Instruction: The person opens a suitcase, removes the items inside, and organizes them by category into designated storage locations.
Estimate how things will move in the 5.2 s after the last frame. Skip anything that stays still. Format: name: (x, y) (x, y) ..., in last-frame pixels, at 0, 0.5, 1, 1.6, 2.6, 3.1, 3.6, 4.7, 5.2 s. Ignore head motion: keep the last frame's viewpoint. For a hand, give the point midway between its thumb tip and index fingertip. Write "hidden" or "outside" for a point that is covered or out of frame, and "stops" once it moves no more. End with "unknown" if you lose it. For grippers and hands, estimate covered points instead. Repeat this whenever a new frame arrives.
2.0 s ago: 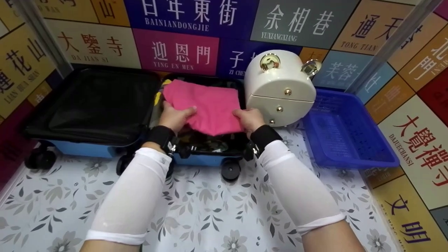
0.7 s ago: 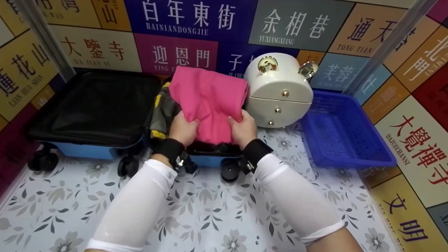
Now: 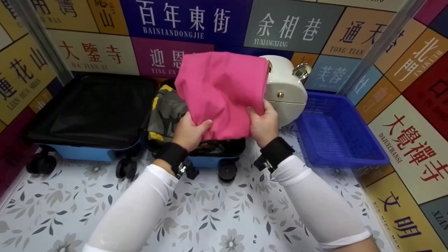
folded pink garment: (223, 94) (277, 100) (349, 102) (346, 111) (334, 119) (338, 127) (336, 124) (339, 128) (339, 128)
folded gray and yellow camouflage garment: (168, 113) (168, 113) (168, 113) (168, 113) (168, 113) (168, 113) (168, 113) (194, 115) (194, 115)
left hand: (211, 114) (200, 117) (190, 123) (190, 124) (189, 124) (189, 124) (186, 122) (165, 115) (170, 120)
right hand: (255, 100) (306, 91) (382, 88) (376, 100) (365, 124) (365, 133) (347, 123) (231, 117) (229, 120)

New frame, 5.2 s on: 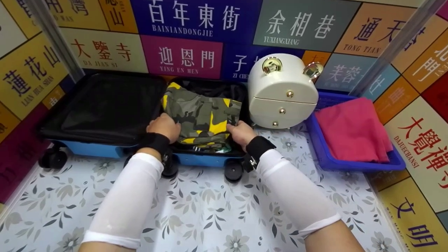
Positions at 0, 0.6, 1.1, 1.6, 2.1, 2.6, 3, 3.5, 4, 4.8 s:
folded gray and yellow camouflage garment: (201, 115) (201, 114) (201, 114) (202, 114) (204, 113) (206, 112) (208, 110) (212, 103) (222, 101) (250, 97)
left hand: (177, 118) (180, 118) (175, 114) (179, 115) (183, 111) (187, 111) (188, 112) (195, 110) (210, 110) (239, 115)
right hand: (237, 119) (232, 122) (230, 123) (223, 127) (231, 123) (232, 116) (235, 115) (244, 111) (249, 105) (280, 108)

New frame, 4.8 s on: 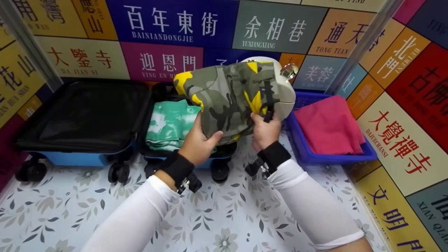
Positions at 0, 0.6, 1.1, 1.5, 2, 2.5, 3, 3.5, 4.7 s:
folded gray and yellow camouflage garment: (230, 98) (302, 89) (356, 98) (345, 110) (334, 122) (330, 124) (336, 127) stops
left hand: (220, 116) (201, 123) (169, 121) (173, 125) (175, 126) (174, 124) (172, 122) (171, 121) (175, 121)
right hand: (260, 107) (337, 92) (388, 99) unknown

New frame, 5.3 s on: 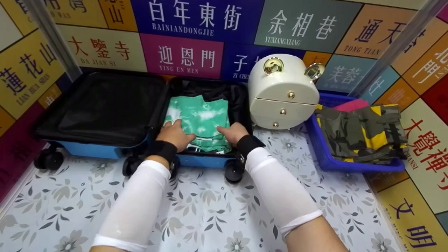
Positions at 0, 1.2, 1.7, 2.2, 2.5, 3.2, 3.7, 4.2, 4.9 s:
folded green tie-dye garment: (199, 122) (198, 121) (202, 123) (202, 124) (203, 124) (203, 119) (203, 115) (210, 102) (244, 81)
left hand: (192, 123) (198, 129) (191, 124) (184, 121) (187, 129) (183, 121) (185, 117) (192, 110) (222, 100)
right hand: (226, 127) (225, 125) (234, 128) (232, 125) (232, 126) (232, 122) (233, 117) (242, 107) (284, 92)

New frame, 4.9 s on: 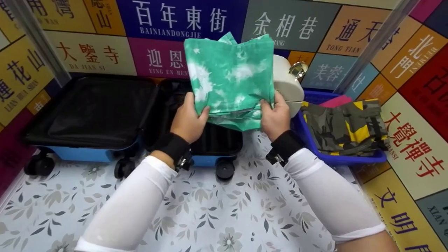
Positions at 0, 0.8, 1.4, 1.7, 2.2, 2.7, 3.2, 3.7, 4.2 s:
folded green tie-dye garment: (230, 81) (324, 76) (360, 99) (356, 108) (348, 117) (347, 118) (343, 122) (346, 124) (346, 124)
left hand: (209, 100) (217, 106) (180, 115) (181, 117) (183, 120) (184, 122) unknown
right hand: (269, 91) (364, 85) (397, 102) (389, 109) (381, 112) (379, 115) (382, 116) (337, 118) (324, 124)

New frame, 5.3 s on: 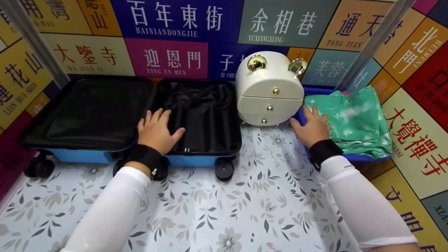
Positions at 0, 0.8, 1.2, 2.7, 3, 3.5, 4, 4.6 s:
white organizer's top drawer with gold knob: (274, 89) (274, 89) (274, 89) (273, 90) (275, 92) (276, 99) (278, 106) (278, 106)
right hand: (302, 109) (279, 100) (277, 92) (278, 88) (279, 91) (282, 98) (283, 104) (284, 120)

